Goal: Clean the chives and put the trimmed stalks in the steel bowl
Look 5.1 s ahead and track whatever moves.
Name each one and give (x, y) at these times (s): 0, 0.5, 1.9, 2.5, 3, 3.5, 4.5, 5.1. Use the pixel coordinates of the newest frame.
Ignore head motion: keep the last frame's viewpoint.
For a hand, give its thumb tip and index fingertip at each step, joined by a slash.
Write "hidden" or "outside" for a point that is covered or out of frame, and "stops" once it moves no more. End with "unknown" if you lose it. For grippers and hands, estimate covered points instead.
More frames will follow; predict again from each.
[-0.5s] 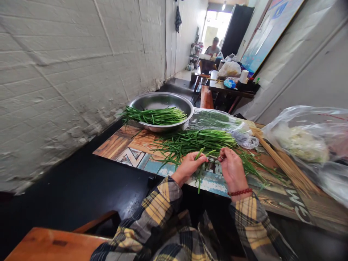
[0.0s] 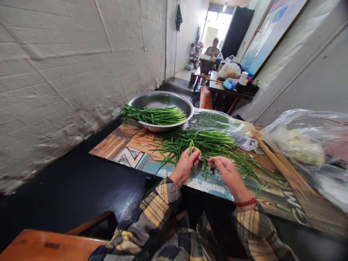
small bunch of green chives: (191, 152) (190, 151) (189, 153) (187, 151) (193, 152) (196, 155) (198, 157) (204, 160)
left hand: (201, 151)/(199, 153) (200, 150)/(198, 152) (197, 149)/(198, 153) (198, 152)/(197, 152) (203, 151)/(202, 155) (207, 156)/(209, 154) (205, 156)/(207, 156) (211, 160)/(207, 168)
right hand: (214, 159)/(208, 162) (212, 165)/(208, 163) (211, 166)/(206, 166) (226, 164)/(220, 162) (235, 154)/(232, 156) (228, 160)/(225, 164) (228, 158)/(225, 157) (226, 157)/(222, 157)

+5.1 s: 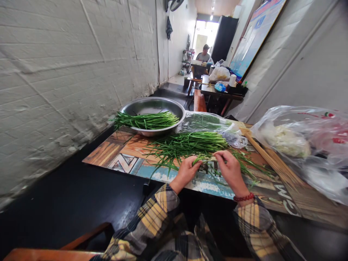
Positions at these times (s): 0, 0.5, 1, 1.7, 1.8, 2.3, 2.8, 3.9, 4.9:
small bunch of green chives: (196, 161) (196, 159) (197, 160) (197, 159) (196, 159) (197, 160) (193, 159) (197, 161) (172, 148)
left hand: (203, 161)/(199, 169) (201, 159)/(198, 167) (201, 162)/(199, 167) (199, 160)/(197, 166) (200, 160)/(197, 166) (201, 161)/(198, 166) (198, 159)/(195, 166) (201, 162)/(202, 165) (172, 141)/(179, 140)
right hand: (217, 156)/(213, 157) (203, 162)/(205, 150) (205, 162)/(207, 149) (213, 158)/(210, 154) (207, 162)/(204, 159) (205, 158)/(204, 157) (224, 154)/(221, 154) (209, 162)/(208, 158) (228, 151)/(228, 151)

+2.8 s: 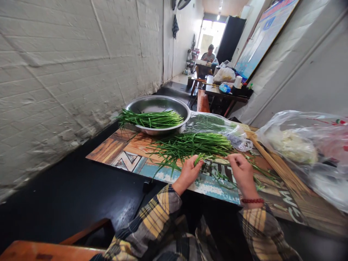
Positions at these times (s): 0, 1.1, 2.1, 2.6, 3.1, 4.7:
small bunch of green chives: (197, 160) (202, 162) (179, 149) (203, 134) (214, 133) (206, 131)
left hand: (203, 160)/(199, 167) (206, 163)/(207, 167) (180, 142)/(187, 140) (212, 133)/(212, 139) (224, 132)/(219, 142) (212, 132)/(209, 137)
right hand: (229, 156)/(226, 157) (214, 164)/(213, 160) (233, 153)/(233, 154) (237, 145)/(232, 144) (226, 134)/(222, 132) (222, 142)/(221, 147)

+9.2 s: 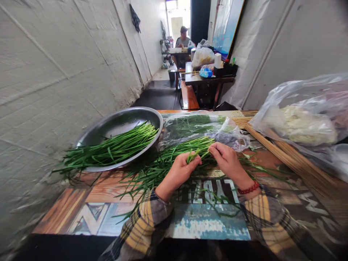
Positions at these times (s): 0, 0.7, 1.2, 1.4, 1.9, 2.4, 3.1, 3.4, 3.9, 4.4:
small bunch of green chives: (192, 157) (191, 157) (178, 152) (173, 151) (192, 158) (190, 157) (176, 150) (175, 148) (193, 157) (179, 150)
right hand: (210, 148)/(210, 155) (207, 154)/(206, 159) (203, 165)/(203, 167) (205, 156)/(204, 159) (206, 153)/(206, 160) (211, 148)/(210, 149) (206, 163)/(206, 167) (205, 160)/(204, 164) (206, 153)/(206, 157) (212, 148)/(210, 153)

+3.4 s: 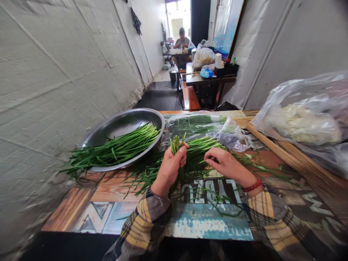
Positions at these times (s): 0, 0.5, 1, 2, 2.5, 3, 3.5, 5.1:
small bunch of green chives: (177, 149) (194, 158) (180, 150) (190, 156) (191, 156) (194, 158) (194, 158) (189, 154)
left hand: (188, 148)/(188, 148) (206, 162)/(201, 167) (191, 151)/(192, 155) (201, 158)/(199, 162) (203, 161)/(198, 166) (206, 161)/(203, 169) (204, 161)/(203, 167) (199, 156)/(200, 155)
right hand: (206, 160)/(206, 164) (207, 153)/(208, 157) (213, 148)/(211, 153) (208, 152)/(209, 158) (219, 146)/(217, 150) (221, 143)/(217, 150) (212, 159)/(201, 142) (215, 149)/(211, 146)

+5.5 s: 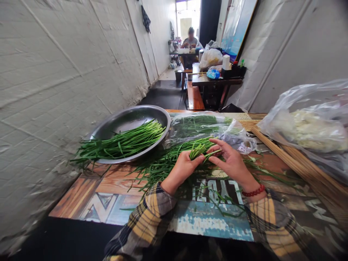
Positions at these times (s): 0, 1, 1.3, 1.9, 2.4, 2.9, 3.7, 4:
right hand: (210, 156)/(209, 141) (219, 152)/(215, 151) (211, 154)/(210, 156) (208, 156)/(207, 159) (213, 153)/(214, 155) (222, 145)/(220, 149) (210, 152)/(209, 155) (227, 141)/(225, 149)

